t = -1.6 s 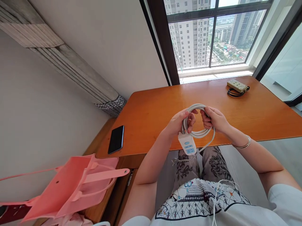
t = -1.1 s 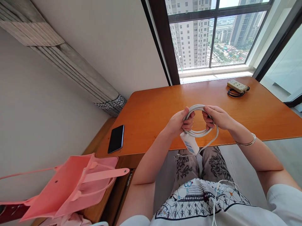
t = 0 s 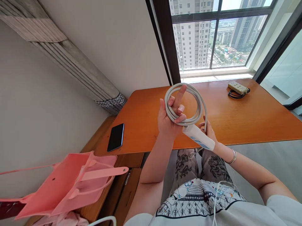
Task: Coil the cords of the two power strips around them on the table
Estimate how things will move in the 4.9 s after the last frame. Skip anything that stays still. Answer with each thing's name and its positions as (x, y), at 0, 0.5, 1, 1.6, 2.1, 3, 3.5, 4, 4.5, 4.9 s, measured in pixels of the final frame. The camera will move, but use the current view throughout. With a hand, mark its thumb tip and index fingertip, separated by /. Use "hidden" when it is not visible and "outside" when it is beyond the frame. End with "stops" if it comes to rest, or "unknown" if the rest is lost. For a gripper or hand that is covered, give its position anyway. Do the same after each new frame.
white power strip with white cord: (199, 137) (195, 123) (191, 123) (192, 142) (196, 160) (194, 152) (191, 145) (200, 140) (197, 134) (209, 121)
left hand: (160, 95)/(178, 102) (165, 94)/(180, 100) (191, 110)/(192, 108) (200, 113)/(203, 120) (184, 103)/(187, 118) (186, 102)/(187, 117) (191, 110)/(189, 118) (177, 100)/(183, 112) (171, 102)/(175, 111) (179, 105)/(182, 116)
right hand: (198, 130)/(197, 119) (187, 150)/(181, 134) (196, 152)/(194, 147) (213, 109)/(210, 104) (209, 110)/(202, 108) (211, 111)/(198, 119) (204, 128)/(200, 121) (208, 130)/(208, 120) (206, 145)/(199, 134) (219, 116)/(216, 105)

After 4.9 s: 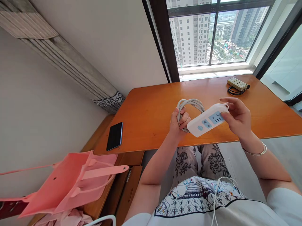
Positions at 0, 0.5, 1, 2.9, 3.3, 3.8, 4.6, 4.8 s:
white power strip with white cord: (208, 119) (207, 117) (206, 121) (259, 104) stops
left hand: (177, 103)/(181, 114) (183, 108)/(186, 116) (193, 111)/(194, 118) (197, 124)/(197, 123) (193, 120)/(193, 119) (194, 119)/(193, 116) (183, 111)/(183, 109) (182, 111)/(182, 109)
right hand: (218, 114)/(214, 102) (208, 112)/(205, 112) (205, 118)/(205, 118) (262, 99)/(272, 98) (210, 108)/(209, 104) (201, 112)/(199, 111) (200, 116)/(198, 116) (200, 116)/(198, 116)

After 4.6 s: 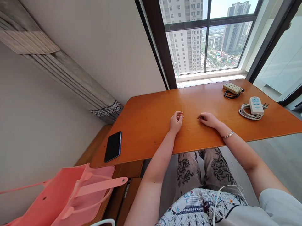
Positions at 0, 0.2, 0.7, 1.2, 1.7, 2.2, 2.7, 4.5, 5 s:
right hand: (200, 120)/(197, 120) (200, 120)/(198, 120) (200, 120)/(197, 120) (198, 121)/(197, 121) (198, 121)/(198, 121) (199, 121)/(198, 121) (198, 121)/(198, 121) (235, 102)/(239, 97) (249, 108)/(265, 105)

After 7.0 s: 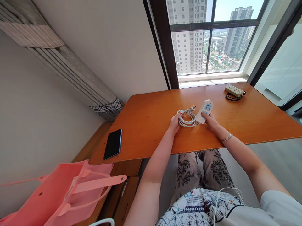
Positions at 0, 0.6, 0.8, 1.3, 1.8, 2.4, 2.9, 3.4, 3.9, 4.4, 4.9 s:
white power strip with white cord: (204, 112) (203, 114) (205, 114) (205, 114) (204, 117) (201, 120) (199, 119) (204, 117) (208, 112) (222, 109) (222, 109)
left hand: (181, 110)/(184, 114) (183, 117)/(185, 115) (181, 112)/(185, 116) (181, 115)/(185, 116) (186, 114)/(187, 114) (188, 115)/(186, 115) (181, 112)/(186, 111) (181, 113)/(181, 114) (169, 112)/(168, 113) (163, 114)/(153, 111) (164, 109)/(159, 109)
right hand: (201, 113)/(200, 113) (201, 115)/(198, 113) (202, 115)/(199, 112) (202, 114)/(200, 110) (199, 118)/(198, 110) (196, 123)/(195, 112) (194, 121)/(194, 114) (200, 118)/(199, 112) (206, 109)/(205, 108) (230, 105)/(224, 107) (227, 105)/(223, 107)

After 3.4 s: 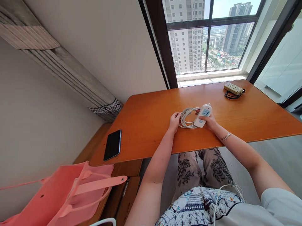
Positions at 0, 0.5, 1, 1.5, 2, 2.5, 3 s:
white power strip with white cord: (203, 116) (207, 111) (221, 107) (220, 108) (218, 109) (234, 107) (229, 102)
left hand: (180, 112)/(180, 113) (168, 111)/(167, 113) (161, 114)/(152, 111) (163, 109)/(158, 109) (188, 121)/(188, 118) (152, 114)/(150, 111) (173, 113)/(165, 106)
right hand: (199, 117)/(198, 111) (204, 108)/(204, 106) (230, 104)/(223, 105) (227, 103)/(222, 106) (223, 103)/(218, 104) (244, 105)/(235, 104) (234, 99)/(230, 98)

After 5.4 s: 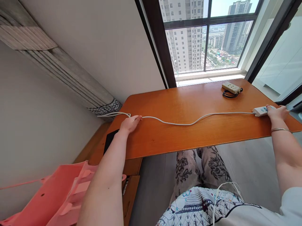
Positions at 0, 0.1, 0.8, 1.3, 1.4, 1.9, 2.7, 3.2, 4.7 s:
beige power strip with black cord: (231, 88) (231, 88) (231, 88) (216, 93) (209, 99) (194, 112) (197, 126) (195, 127) (194, 118)

